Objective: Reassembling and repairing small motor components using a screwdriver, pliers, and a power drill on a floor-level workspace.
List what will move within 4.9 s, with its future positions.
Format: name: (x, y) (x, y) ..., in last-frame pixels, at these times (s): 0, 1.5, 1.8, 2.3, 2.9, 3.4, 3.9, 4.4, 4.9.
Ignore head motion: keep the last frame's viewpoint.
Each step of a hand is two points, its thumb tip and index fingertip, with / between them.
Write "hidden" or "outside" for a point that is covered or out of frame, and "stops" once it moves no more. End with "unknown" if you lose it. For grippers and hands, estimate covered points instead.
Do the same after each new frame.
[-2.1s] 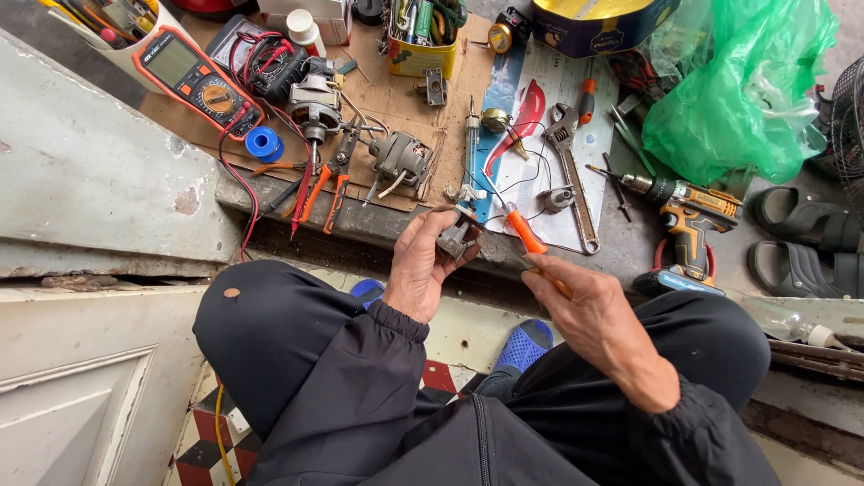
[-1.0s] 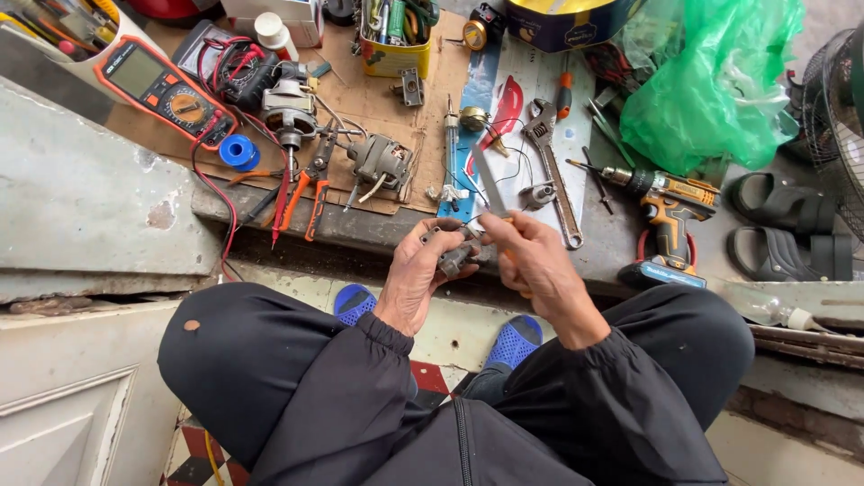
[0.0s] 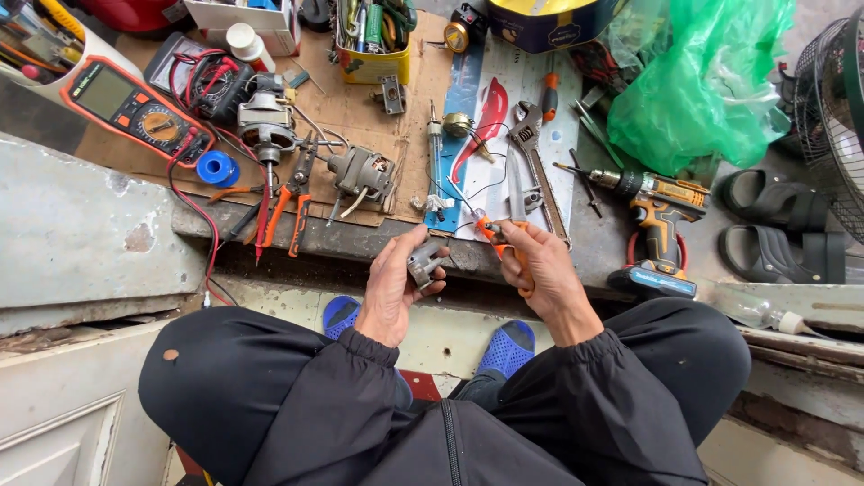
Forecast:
grey metal valve housing: (425, 263) (413, 243) (409, 243) (394, 240) (405, 225) (396, 219) (388, 201) (386, 212) (363, 227)
orange-handled knife: (518, 216) (491, 240) (495, 236) (528, 221) (526, 219) (520, 221) (526, 217) (521, 217) (505, 222)
small metal plug: hidden (464, 256) (469, 254) (498, 229) (497, 231) (492, 233) (495, 229) (490, 228) (475, 235)
left hand: (423, 229)/(424, 240) (392, 218)/(405, 232) (390, 216)/(401, 230) (381, 217)/(378, 225) (419, 225)/(403, 214) (377, 209)/(380, 214) (401, 206)/(376, 193) (396, 206)/(381, 204) (339, 221)/(359, 225)
right hand: (507, 227)/(502, 229) (475, 247)/(474, 248) (483, 248)/(481, 249) (511, 229)/(505, 223) (510, 230)/(505, 225) (507, 233)/(502, 230) (511, 230)/(506, 227) (506, 228)/(502, 226) (488, 239)/(487, 235)

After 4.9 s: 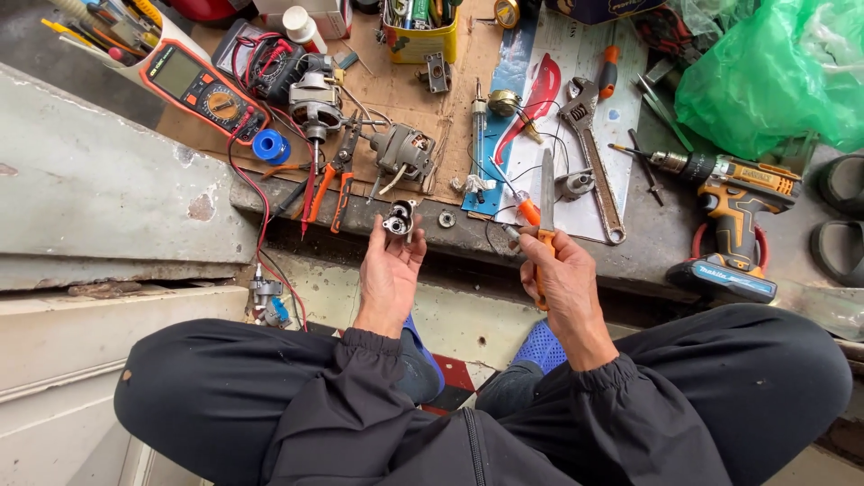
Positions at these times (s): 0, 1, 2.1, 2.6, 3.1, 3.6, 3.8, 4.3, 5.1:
grey metal valve housing: (400, 220) (379, 221) (384, 224) (393, 217) (408, 180) (396, 56) (404, 67) (425, 57) (476, 33)
orange-handled knife: (547, 223) (509, 226) (497, 219) (488, 182) outside (644, 40) (629, 63) (658, 75) (722, 53)
silver metal housing with flange: (575, 184) (575, 184) (575, 184) (575, 184) (575, 184) (575, 184) (575, 184) (575, 184) (581, 161)
small metal plug: (513, 235) (478, 239) (468, 234) (534, 167) (653, 46) hidden hidden hidden hidden
left hand: (375, 213)/(396, 218) (368, 222)/(395, 229) (375, 223)/(395, 230) (384, 235)/(403, 235) (410, 192)/(433, 187) (412, 79)/(385, 75) (416, 96)/(388, 84) (421, 98)/(401, 68) (585, 176)/(575, 158)
right hand: (527, 240)/(527, 236) (490, 243)/(492, 239) (478, 235)/(479, 233) (479, 204)/(480, 211) (674, 44)/(668, 44) (639, 71)/(642, 59) (625, 89)/(632, 74) (656, 95)/(666, 81) (715, 84)/(720, 75)

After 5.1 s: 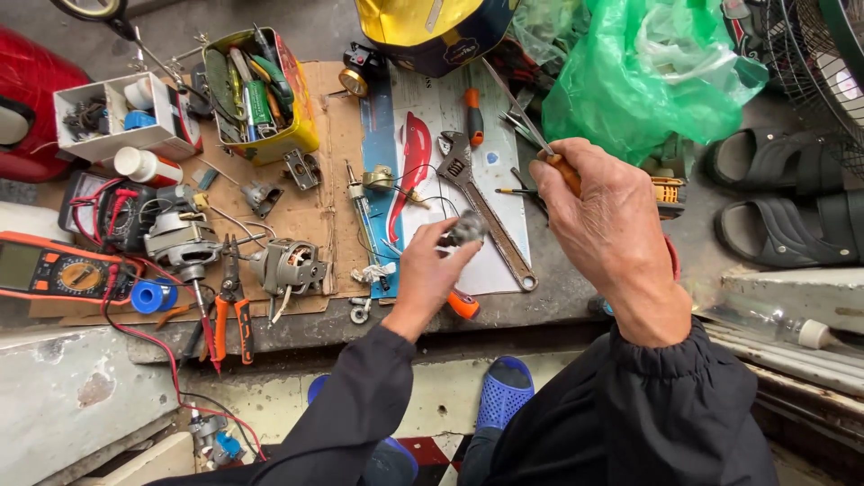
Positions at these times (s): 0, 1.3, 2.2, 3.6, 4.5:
grey metal valve housing: (261, 200) (256, 208) (255, 170) hidden hidden
orange-handled knife: (537, 138) (506, 173) (482, 188) (535, 139) (592, 135)
silver metal housing with flange: (464, 229) (271, 196) (267, 166) (745, 268) (711, 265)
left hand: (471, 247)/(460, 225) (277, 205)/(260, 193) (282, 175)/(257, 162) (717, 284)/(757, 245) (384, 269)/(385, 246)
right hand: (540, 172)/(544, 158) (507, 202)/(514, 190) (489, 221)/(506, 224) (549, 204)/(567, 188) (595, 185)/(604, 165)

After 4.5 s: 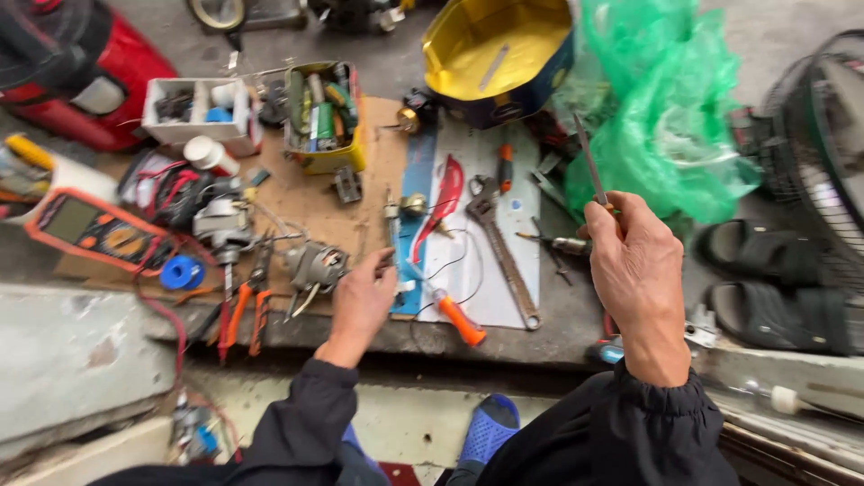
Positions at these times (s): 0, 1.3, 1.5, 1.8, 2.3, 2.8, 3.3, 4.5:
orange-handled knife: (595, 175) outside outside outside outside (578, 170) (489, 191) (452, 281)
dark metal housing with plate: (347, 185) (347, 185) (347, 185) (347, 185) (347, 185) (347, 185) (346, 179) (365, 330)
green plastic bag: (668, 135) (748, 126) (761, 111) (760, 94) (724, 81) (657, 139) stops
left hand: (395, 275)/(397, 256) (502, 285)/(504, 237) (504, 286)/(507, 238) (505, 284)/(509, 236) (509, 280)/(513, 234) (451, 289)/(458, 264) (349, 205)/(335, 162) (372, 358)/(348, 298)
right hand: (596, 212)/(601, 201) (840, 95)/(842, 96) outside outside (827, 15)/outside (560, 198)/(560, 186) (485, 212)/(492, 190) (476, 272)/(488, 252)

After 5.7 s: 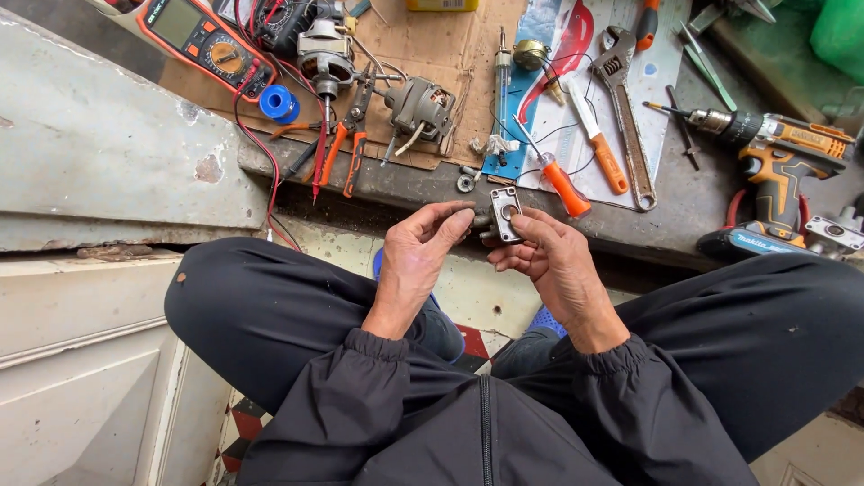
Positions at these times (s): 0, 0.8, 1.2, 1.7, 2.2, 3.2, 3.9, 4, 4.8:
dark metal housing with plate: (502, 217) (502, 218) (505, 217) (487, 214) (409, 182) (381, 195) (366, 209) stops
orange and black cordless drill: (783, 153) (783, 153) (783, 153) (783, 153) (777, 165) (808, 229) (554, 268) (539, 268) (520, 262)
left hand: (468, 219)/(468, 205) (468, 217)/(469, 209) (471, 213)/(472, 206) (469, 192)/(486, 196) (385, 171)/(406, 162) (335, 171)/(376, 177) (335, 194)/(357, 186) stops
right hand: (521, 221)/(507, 207) (516, 223)/(508, 213) (518, 220)/(510, 212) (525, 244)/(552, 213) (747, 210)/(781, 220) outside/(823, 168) (505, 302)/(516, 282) (496, 305)/(508, 281) (478, 301)/(494, 279)

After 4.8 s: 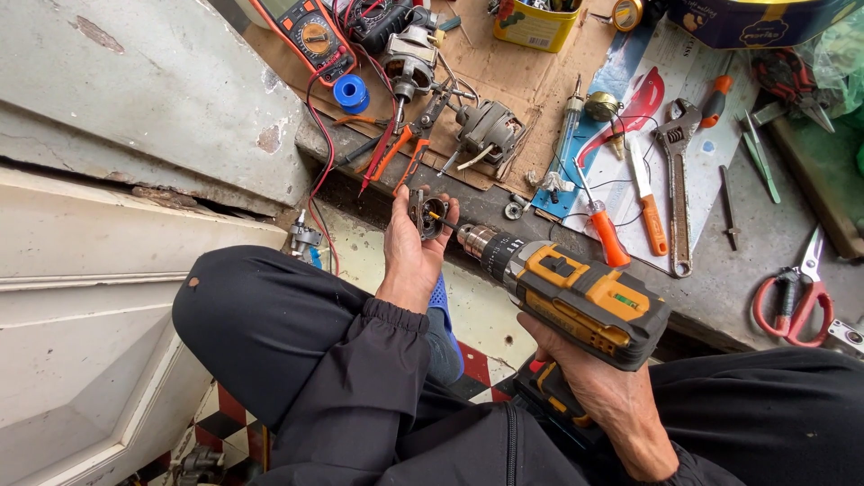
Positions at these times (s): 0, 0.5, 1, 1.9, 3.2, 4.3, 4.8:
dark metal housing with plate: (428, 213) (435, 218) (428, 213) (424, 215) (468, 211) (515, 226) (484, 217)
orange and black cordless drill: (578, 297) (556, 313) (568, 298) (574, 293) outside (846, 267) (846, 267)
left hand: (398, 190)/(421, 190) (403, 187)/(427, 194) (396, 189)/(420, 186) (387, 192)/(413, 188) (440, 189)/(460, 187) (490, 204)/(514, 206) (460, 195)/(476, 199)
right hand: (529, 326)/(543, 308) (527, 349)/(532, 304) (517, 329)/(524, 293) (520, 323)/(526, 297) outside (636, 217)/(640, 203) (596, 231)/(600, 224)

